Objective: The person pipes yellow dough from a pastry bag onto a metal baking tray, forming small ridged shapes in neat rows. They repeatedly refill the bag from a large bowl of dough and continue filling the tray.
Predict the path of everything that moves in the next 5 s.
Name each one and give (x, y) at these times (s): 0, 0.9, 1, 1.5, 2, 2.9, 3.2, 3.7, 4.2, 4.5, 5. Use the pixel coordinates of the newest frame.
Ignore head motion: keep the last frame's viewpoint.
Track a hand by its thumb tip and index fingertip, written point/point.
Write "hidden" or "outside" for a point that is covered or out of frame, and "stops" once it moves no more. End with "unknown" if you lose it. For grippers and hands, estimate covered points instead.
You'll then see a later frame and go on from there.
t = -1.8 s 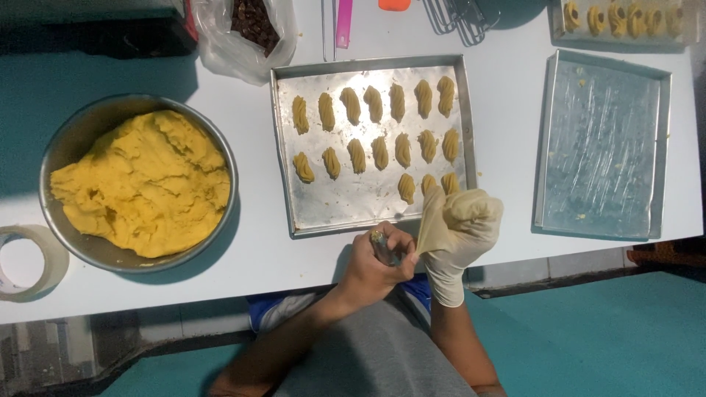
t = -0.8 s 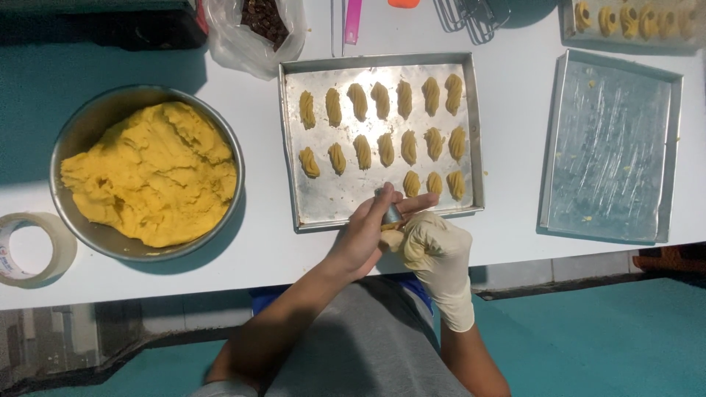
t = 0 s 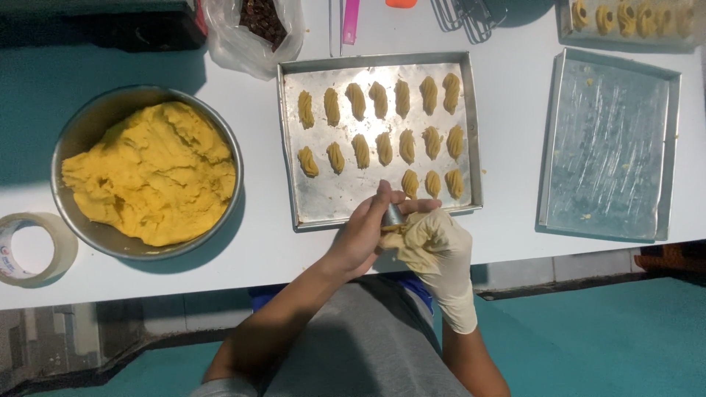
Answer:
left hand: (386, 180)/(406, 200) (420, 185)/(436, 207) (419, 186)/(434, 208) (418, 183)/(431, 209) (407, 197)/(443, 216) (395, 180)/(411, 208) (382, 178)/(410, 202) (392, 182)/(422, 202) (411, 188)/(442, 215) (404, 179)/(429, 207) (403, 182)/(427, 202)
right hand: (389, 232)/(411, 241) (403, 225)/(436, 242) (402, 225)/(432, 239) (402, 228)/(423, 234) (408, 233)/(419, 222) (397, 231)/(404, 221) (397, 234)/(411, 217) (391, 220)/(409, 200) (406, 226)/(417, 211) (398, 228)/(414, 209) (404, 232)/(417, 215)

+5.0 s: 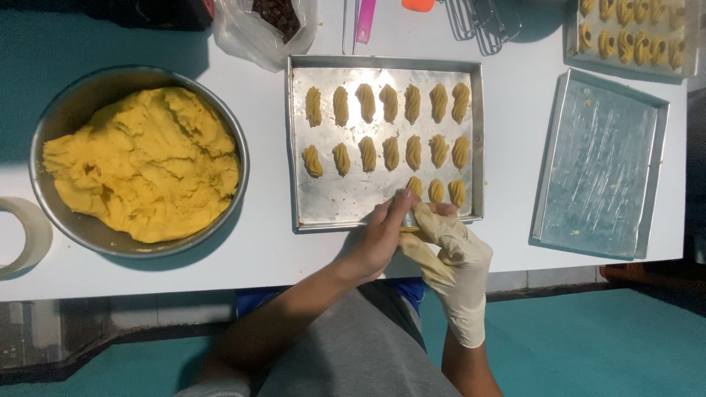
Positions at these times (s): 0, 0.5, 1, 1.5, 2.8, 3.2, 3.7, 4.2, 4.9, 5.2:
left hand: (421, 186)/(439, 208) (422, 189)/(438, 209) (416, 192)/(431, 215) (425, 192)/(440, 223) (407, 186)/(434, 198) (419, 187)/(442, 203) (425, 190)/(443, 219) (414, 195)/(426, 216) (410, 188)/(428, 201) (407, 183)/(425, 196)
right hand: (410, 235)/(425, 219) (406, 232)/(423, 217) (415, 235)/(428, 227) (425, 239)/(433, 223) (399, 230)/(423, 200) (408, 224)/(425, 202) (411, 227)/(427, 208) (425, 225)/(442, 215) (402, 222)/(421, 216) (399, 216)/(421, 211)

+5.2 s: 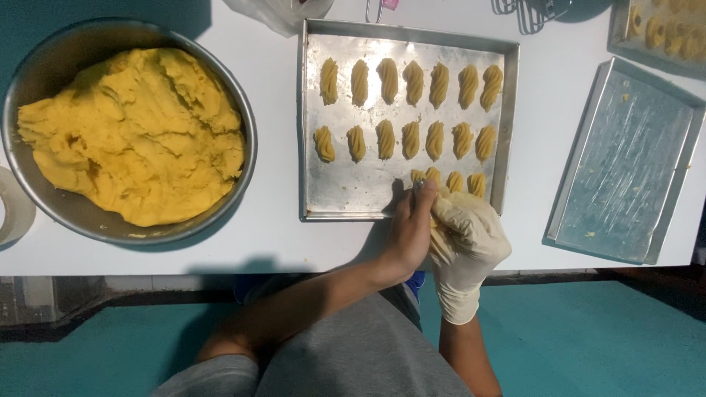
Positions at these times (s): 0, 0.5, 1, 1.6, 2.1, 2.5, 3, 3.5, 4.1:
metal piping nozzle: (427, 194) (426, 201) (422, 204) (425, 220) (415, 225) (410, 218) (427, 243) (371, 239) (364, 211)
ridged piece of yellow dough: (418, 176) (417, 172) (410, 174) (405, 189) (401, 194) (401, 190) stops
left hand: (435, 170)/(447, 184) (427, 181)/(442, 205) (426, 186)/(443, 205) (422, 212)/(453, 222) (359, 238)/(352, 212) (360, 229)/(352, 220) (361, 228)/(352, 221) (399, 267)/(397, 233) (354, 209)/(378, 213)
right hand: (417, 203)/(442, 200) (422, 204)/(440, 200) (423, 207)/(435, 204) (414, 213)/(431, 212) (413, 220)/(419, 214) (410, 227)/(414, 209) (409, 232)/(426, 237) (374, 250)/(392, 247) (375, 238)/(404, 232)

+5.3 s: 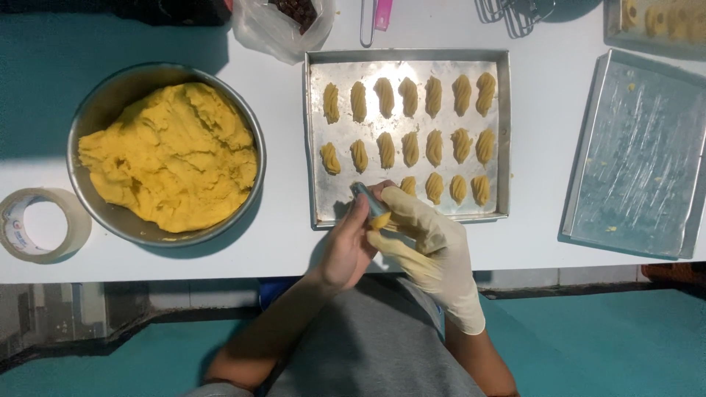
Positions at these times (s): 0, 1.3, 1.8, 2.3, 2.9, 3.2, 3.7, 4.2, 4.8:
metal piping nozzle: (371, 205) (302, 187) (305, 184) (304, 198) (356, 196) (369, 196) (371, 193) (400, 184) (473, 178)
ridged piece of yellow dough: (408, 186) (408, 186) (408, 186) (418, 172) (410, 172) stops
left hand: (364, 204)/(395, 193) (278, 182)/(309, 188) (280, 182)/(312, 187) (277, 195)/(311, 198) (341, 182)/(361, 192) (355, 177)/(378, 189) (357, 183)/(384, 190) (334, 189)/(338, 161) (215, 93)/(179, 66)
right hand: (361, 232)/(377, 189) (428, 208)/(431, 201) (453, 212)/(452, 212) (411, 176)/(421, 168) (373, 216)/(386, 191) (372, 204)/(387, 195) (362, 216)/(380, 186) (403, 182)/(400, 179) (489, 172)/(474, 167)

